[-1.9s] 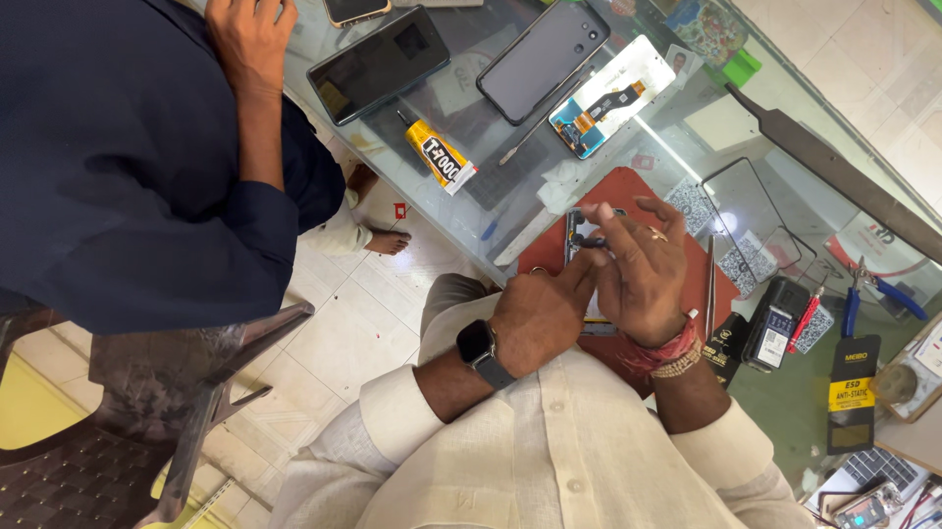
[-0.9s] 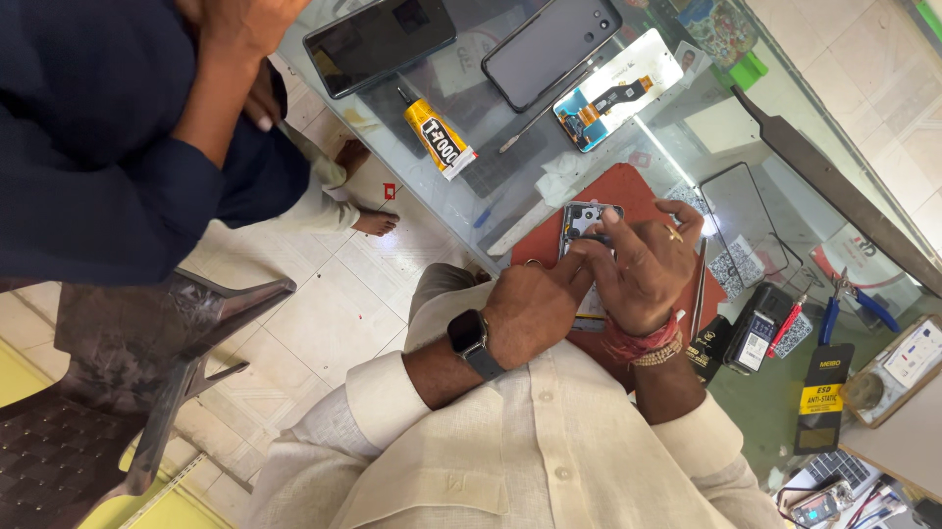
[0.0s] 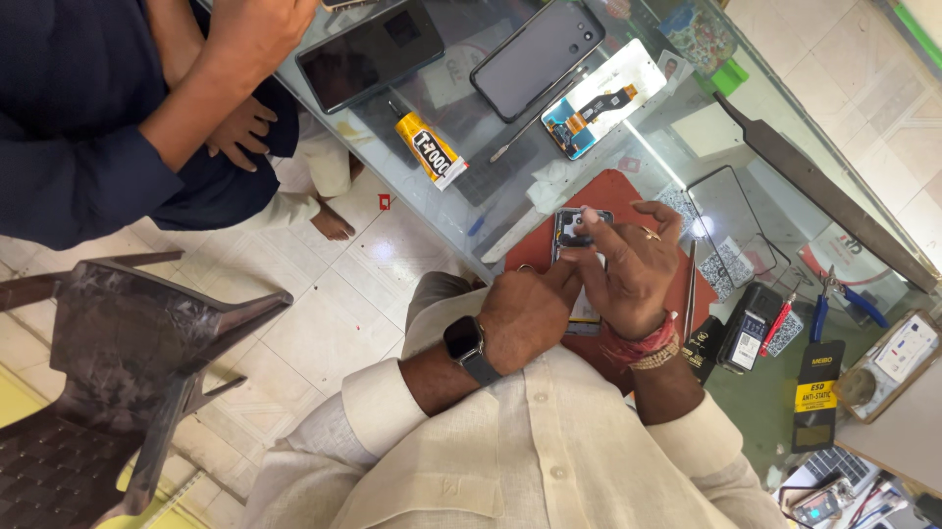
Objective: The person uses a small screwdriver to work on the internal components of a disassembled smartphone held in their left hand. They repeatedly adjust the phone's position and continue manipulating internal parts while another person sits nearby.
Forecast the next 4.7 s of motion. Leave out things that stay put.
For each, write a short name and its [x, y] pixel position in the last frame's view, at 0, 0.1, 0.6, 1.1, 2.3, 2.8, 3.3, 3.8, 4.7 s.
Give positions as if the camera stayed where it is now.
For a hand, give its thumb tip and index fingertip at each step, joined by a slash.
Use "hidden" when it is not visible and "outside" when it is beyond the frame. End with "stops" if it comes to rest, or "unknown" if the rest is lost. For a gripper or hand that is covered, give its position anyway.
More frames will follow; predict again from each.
small dark precision screwdriver: [586, 232] [587, 230] [589, 222] [674, 239] [709, 259] [688, 229] [673, 222] [673, 220] [663, 224]
left hand: [561, 301]/[571, 273] [559, 300]/[570, 272] [554, 305]/[560, 288] [553, 308]/[586, 246] [557, 319]/[593, 259] [553, 294]/[588, 246] stops
right hand: [566, 245]/[585, 213] [578, 239]/[588, 208] [565, 250]/[584, 211] [655, 239]/[723, 206] [688, 251]/[767, 234] [665, 229]/[751, 204] [649, 221]/[726, 197] [650, 218]/[728, 197] [640, 218]/[710, 200]

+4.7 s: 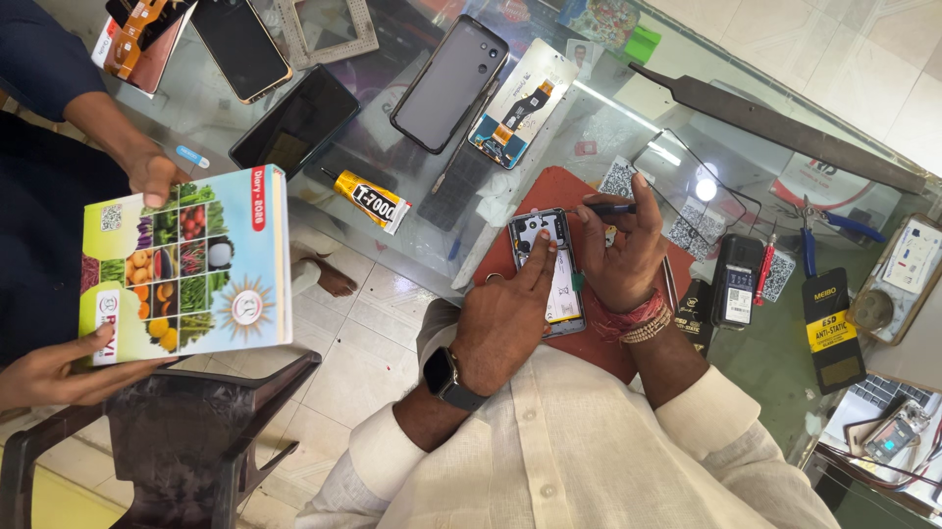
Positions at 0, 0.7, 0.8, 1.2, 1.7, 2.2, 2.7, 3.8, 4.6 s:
small dark precision screwdriver: [606, 209] [605, 210] [606, 209] [604, 209] [602, 212] [597, 213] [595, 215] [594, 214] [563, 212]
left hand: [533, 312]/[548, 245] [534, 315]/[548, 245] [532, 314]/[548, 245] [533, 308]/[549, 245] [541, 283]/[546, 257] stops
right hand: [587, 207]/[640, 174] [585, 208]/[637, 177] [585, 208]/[638, 176] [584, 207]/[636, 177] [585, 210]/[634, 178] [581, 211]/[629, 184] [577, 211]/[622, 185] [576, 211]/[617, 186] [566, 216]/[576, 185]

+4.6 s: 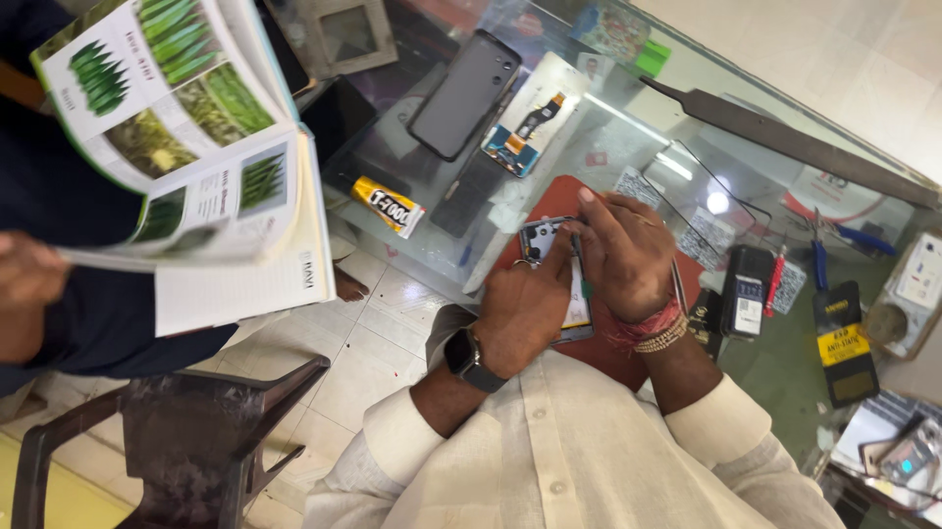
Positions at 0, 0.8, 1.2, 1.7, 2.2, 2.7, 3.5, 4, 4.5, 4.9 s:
small dark precision screwdriver: [574, 219] [588, 212] [597, 203] [592, 206] [594, 199] [601, 202] [593, 212] [619, 246] [618, 271] [619, 267]
left hand: [550, 296]/[563, 247] [565, 280]/[568, 246] [565, 281]/[568, 247] [564, 284]/[571, 243] [560, 304]/[568, 246] [560, 303]/[564, 239] [548, 329]/[562, 246] [548, 332]/[564, 239] stops
right hand: [577, 223]/[586, 193] [603, 212]/[605, 174] [600, 203]/[598, 174] [597, 201]/[606, 169] [597, 198]/[607, 169] [595, 204]/[609, 175] [590, 206]/[595, 176] [600, 246]/[610, 233] [590, 256]/[609, 256] [591, 255]/[610, 255]

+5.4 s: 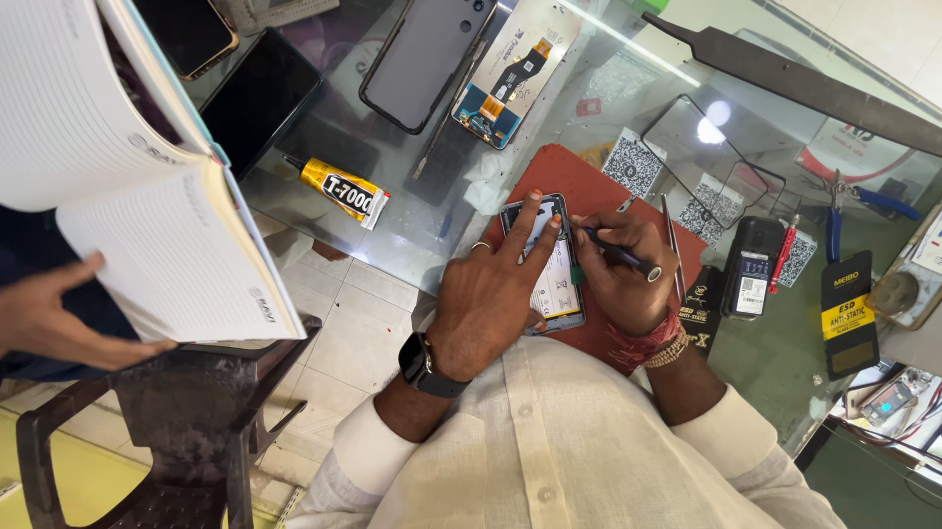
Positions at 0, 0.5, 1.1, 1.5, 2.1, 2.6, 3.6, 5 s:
small dark precision screwdriver: [615, 251] [619, 243] [625, 239] [628, 237] [629, 234] [633, 226] [636, 219] [631, 214]
right hand: [581, 239]/[605, 239] [583, 231]/[610, 230] [585, 230]/[614, 222] [588, 229]/[616, 221] [590, 226]/[621, 217] [593, 221]/[623, 211] [592, 214]/[624, 205] [590, 211]/[620, 202]

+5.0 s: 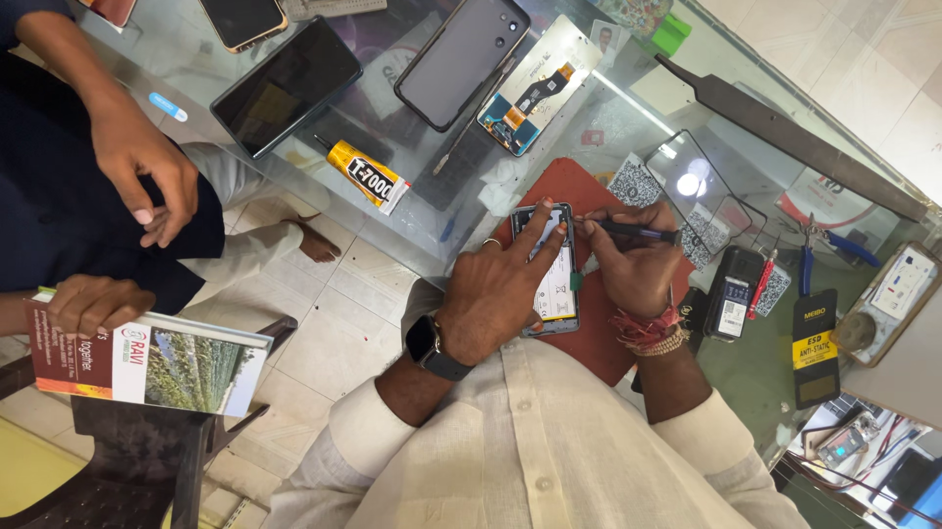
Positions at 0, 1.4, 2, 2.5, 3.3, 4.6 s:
small dark precision screwdriver: [630, 231] [586, 254] stops
right hand: [592, 225]/[621, 219] [566, 230]/[582, 238] stops

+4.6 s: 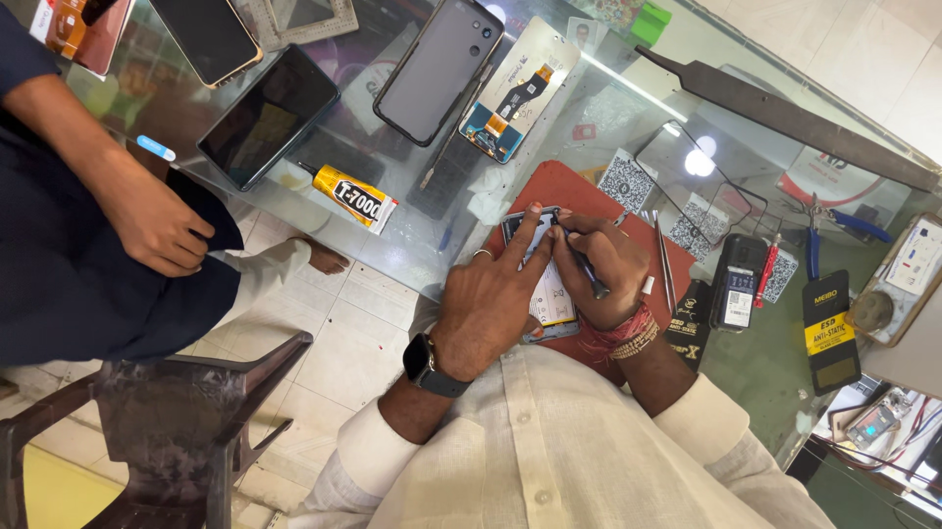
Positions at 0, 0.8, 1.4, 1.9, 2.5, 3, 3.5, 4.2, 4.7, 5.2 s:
small dark precision screwdriver: [581, 257] [600, 264] [604, 263] [595, 263] [603, 263] [601, 260] [602, 250] [605, 244] [622, 232] [573, 218]
right hand: [557, 239]/[576, 242] [568, 237]/[589, 245] [572, 239]/[589, 245] [568, 238]/[588, 244] [572, 240]/[588, 245] [571, 238]/[588, 244] [570, 228]/[586, 236] [572, 226]/[587, 231] [584, 215]/[605, 220] [566, 220]/[563, 206]

